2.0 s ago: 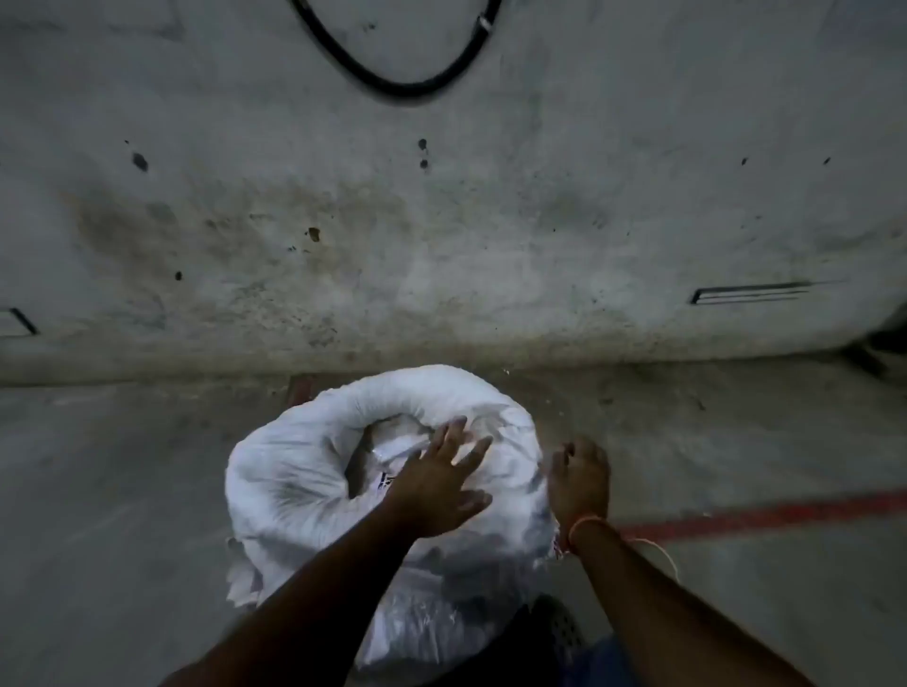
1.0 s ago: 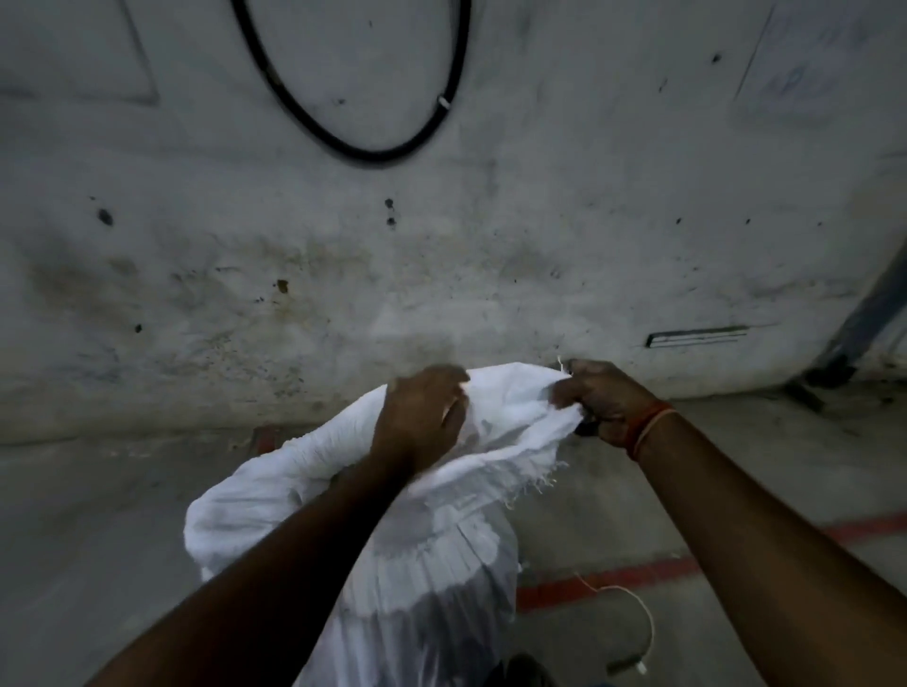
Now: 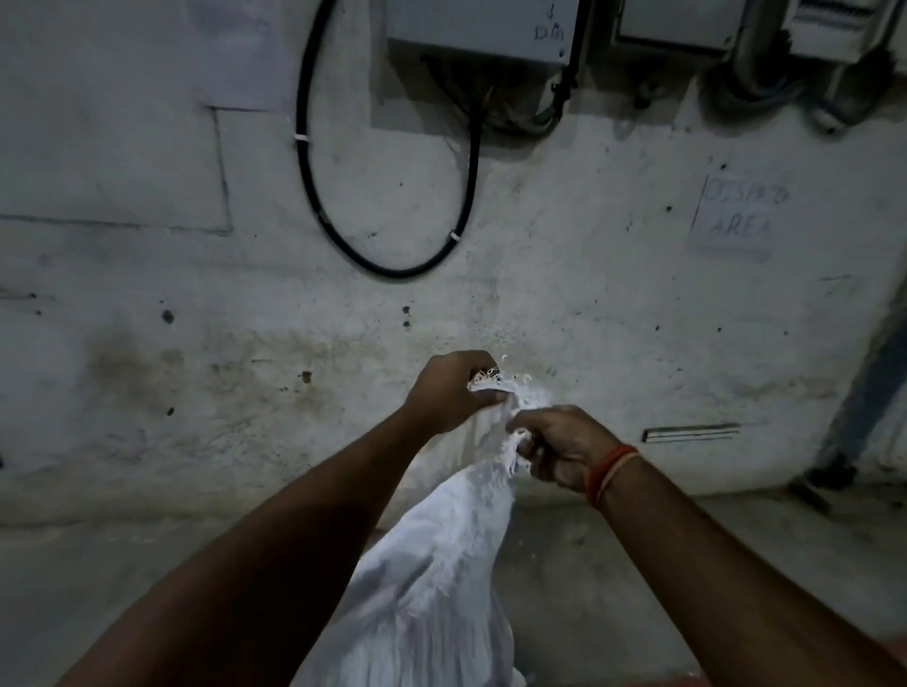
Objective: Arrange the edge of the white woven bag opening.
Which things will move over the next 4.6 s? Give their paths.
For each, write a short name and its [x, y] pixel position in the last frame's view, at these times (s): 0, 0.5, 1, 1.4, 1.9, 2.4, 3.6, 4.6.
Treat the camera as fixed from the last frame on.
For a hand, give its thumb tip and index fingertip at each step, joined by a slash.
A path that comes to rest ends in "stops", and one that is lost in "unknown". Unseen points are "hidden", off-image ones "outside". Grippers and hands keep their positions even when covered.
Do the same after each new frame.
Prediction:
white woven bag: [425, 602] [422, 609] [435, 610] [426, 599] [427, 600] [418, 604] [416, 588] [389, 586]
left hand: [505, 394]/[494, 380] [518, 427]/[506, 408] [506, 402]/[492, 421] [461, 454]/[466, 417] [465, 412]/[461, 420] [450, 450]/[463, 418] [421, 440]/[403, 463] [377, 460]/[376, 441]
right hand: [506, 430]/[515, 429] [526, 387]/[529, 376] [496, 434]/[496, 411] [508, 418]/[501, 411] [496, 431]/[484, 417] [493, 441]/[495, 421] [512, 454]/[507, 440] [446, 469]/[445, 442]

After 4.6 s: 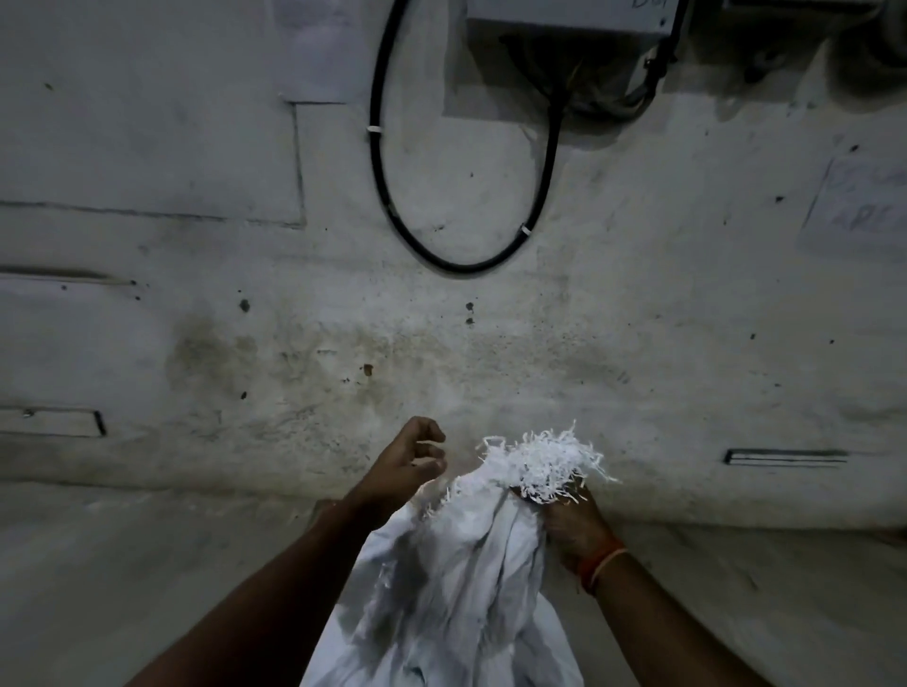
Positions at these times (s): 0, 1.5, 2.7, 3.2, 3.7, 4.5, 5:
white woven bag: [453, 609] [441, 574] [444, 589] [436, 588] [429, 587] [416, 556] [408, 538]
right hand: [518, 486]/[517, 456] [528, 492]/[521, 480] [489, 475]/[488, 471] unknown

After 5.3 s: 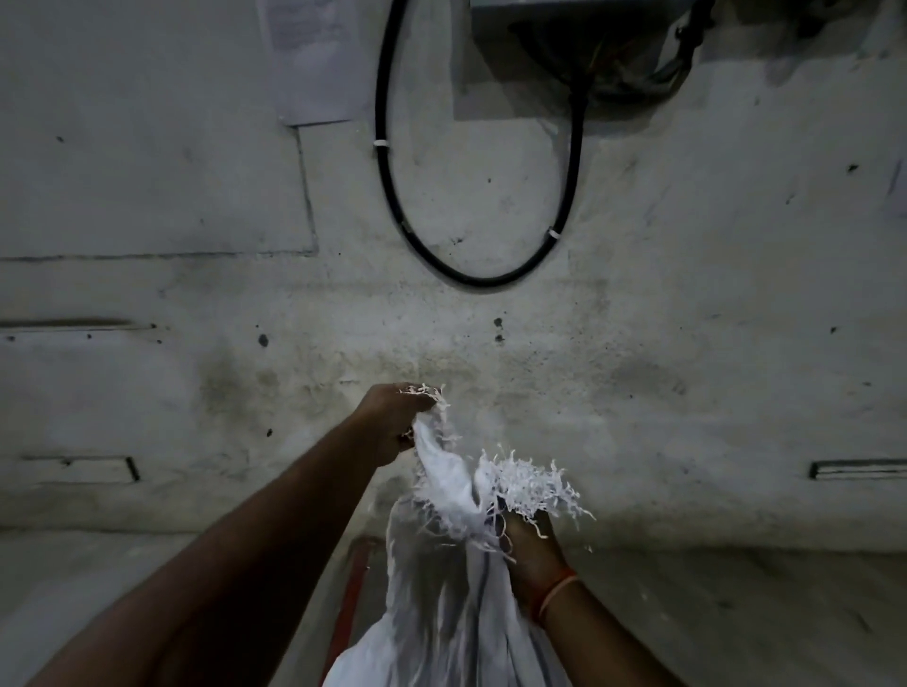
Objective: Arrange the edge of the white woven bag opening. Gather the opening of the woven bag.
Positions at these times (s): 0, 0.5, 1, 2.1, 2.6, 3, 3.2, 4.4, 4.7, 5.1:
white woven bag: [446, 623] [451, 634] [467, 635] [472, 659] [467, 679] outside outside outside outside outside
left hand: [438, 401]/[439, 397] [461, 401]/[460, 405] [459, 632]/[450, 523] [501, 571]/[492, 530] [492, 566]/[485, 532] [526, 581]/[520, 539] [523, 578]/[511, 535] [501, 631]/[486, 627] [514, 618]/[485, 611] [510, 633]/[507, 626]
right hand: [469, 498]/[472, 487] [454, 503]/[460, 483] [493, 474]/[482, 474] [475, 578]/[498, 544] [457, 621]/[496, 533] [461, 660]/[481, 589] [474, 631]/[494, 594] outside/[491, 646] outside/[490, 621] [478, 682]/[490, 624]

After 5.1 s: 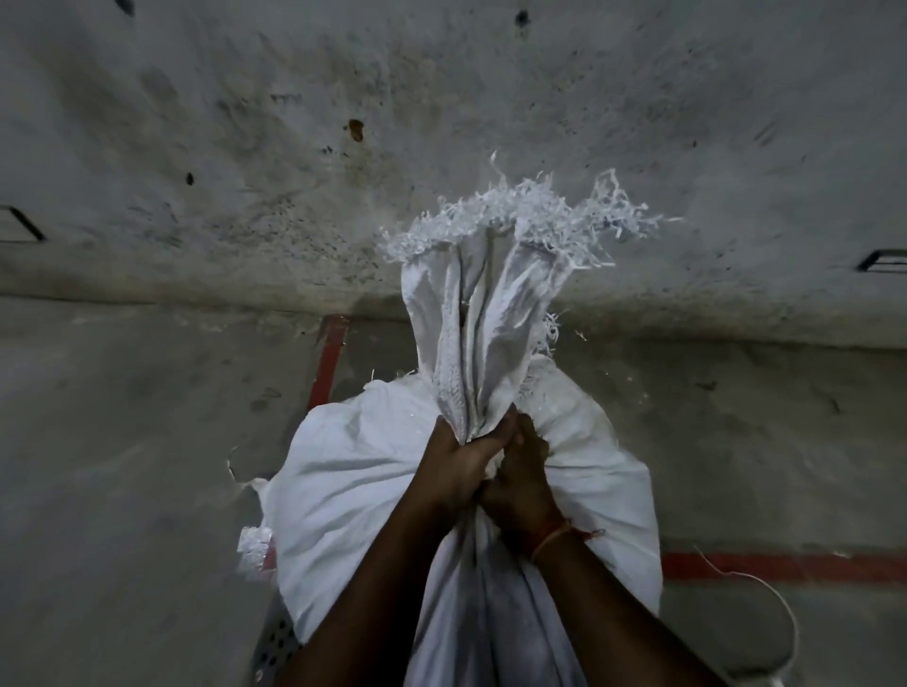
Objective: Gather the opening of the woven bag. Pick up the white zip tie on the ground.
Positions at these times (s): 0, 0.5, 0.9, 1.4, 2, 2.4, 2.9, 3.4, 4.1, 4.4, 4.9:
white woven bag: [465, 524] [473, 515] [468, 513] [465, 507] [466, 519] [460, 576] [418, 463] stops
white zip tie: [775, 592] [775, 592] [775, 592] [775, 592] [775, 592] [775, 592] [775, 592] [775, 592] [775, 606] [802, 508] [737, 332]
left hand: [509, 413]/[504, 404] [513, 409]/[507, 384] [498, 409]/[489, 391] [494, 392]/[492, 401] [484, 442]/[455, 419] [514, 472]/[492, 457] [794, 532]/[772, 477] [792, 602]/[790, 586] [737, 622]/[720, 607] [802, 566]/[798, 581] [788, 471]/[796, 483]
right hand: [463, 462]/[480, 401] [473, 418]/[472, 396] [453, 445]/[464, 405] [479, 438]/[484, 409] [482, 452]/[491, 408] [522, 499]/[554, 412] [873, 577]/[842, 513] [823, 669]/[828, 644] [769, 674]/[777, 686] [802, 619]/[805, 606] [838, 515]/[848, 541]

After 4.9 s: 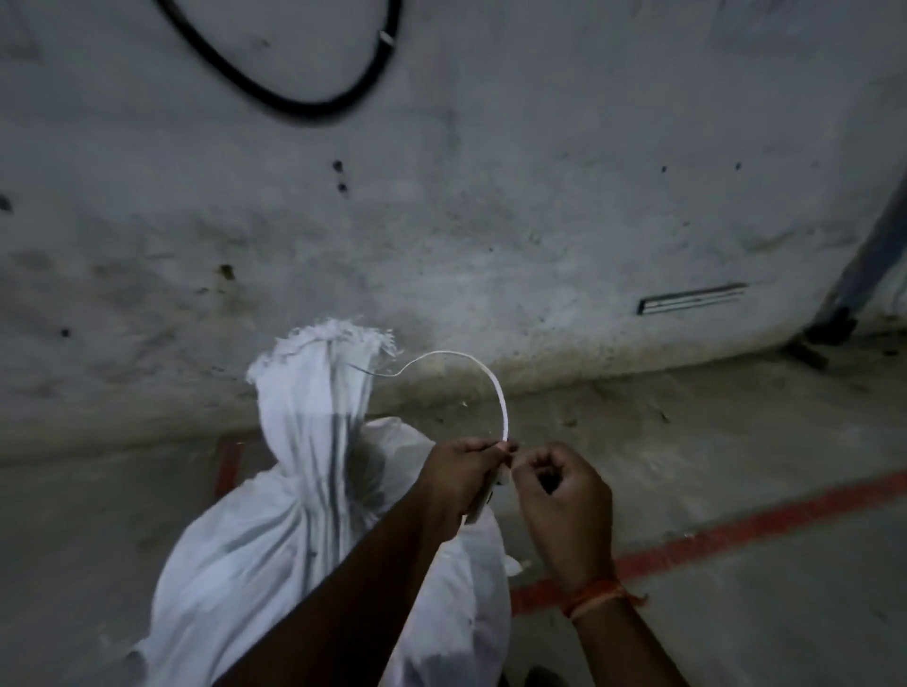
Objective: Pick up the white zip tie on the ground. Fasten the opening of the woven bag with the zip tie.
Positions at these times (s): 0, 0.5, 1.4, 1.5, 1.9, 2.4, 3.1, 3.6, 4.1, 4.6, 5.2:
white woven bag: [326, 545] [326, 545] [354, 564] [354, 563] [356, 565] [368, 564] [358, 556] [344, 553] [338, 550] [329, 570] [329, 570]
white zip tie: [488, 371] [438, 386] [480, 440] [466, 434] [462, 393] [374, 491] [372, 478] [360, 489] [355, 504] [292, 497] [342, 540]
left hand: [506, 449]/[517, 456] [391, 471]/[397, 473] [329, 458]/[312, 459] [330, 456]/[314, 454] [331, 475]/[337, 471] [357, 470]/[346, 444] [351, 447]/[343, 436] [329, 469]/[319, 473] [342, 459]/[326, 481] [273, 492]/[273, 494] [340, 542]/[346, 513]
right hand: [517, 464]/[519, 476] [427, 458]/[431, 461] [472, 477]/[480, 470] [455, 472]/[461, 464] [441, 460]/[447, 440] [366, 496]/[343, 472] [349, 487]/[338, 441] [347, 497]/[329, 485] [327, 507]/[332, 480] [330, 492]/[346, 498] [345, 518]/[330, 492]

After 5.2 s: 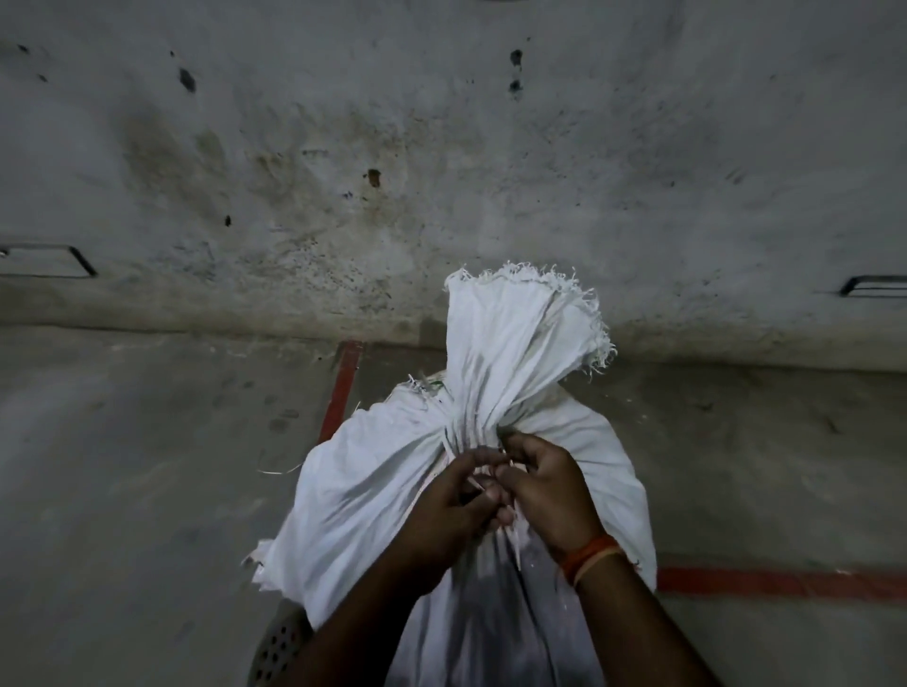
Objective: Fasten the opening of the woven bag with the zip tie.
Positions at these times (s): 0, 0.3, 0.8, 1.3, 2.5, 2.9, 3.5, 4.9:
white zip tie: [482, 484] [495, 469] [506, 449] [504, 455] [497, 454] [495, 454] [487, 456] [480, 460]
left hand: [495, 493]/[502, 463] [507, 486]/[486, 442] [502, 490]/[506, 469] [500, 459]/[487, 427] [503, 453]/[497, 442] [498, 451]/[501, 454] [493, 453]/[494, 457] [476, 461]/[467, 461]
right hand: [501, 469]/[490, 438] [520, 483]/[505, 467] [528, 456]/[510, 439] [540, 458]/[523, 442] [524, 462]/[513, 441] [518, 464]/[512, 436] [502, 465]/[500, 441] [499, 485]/[501, 490]

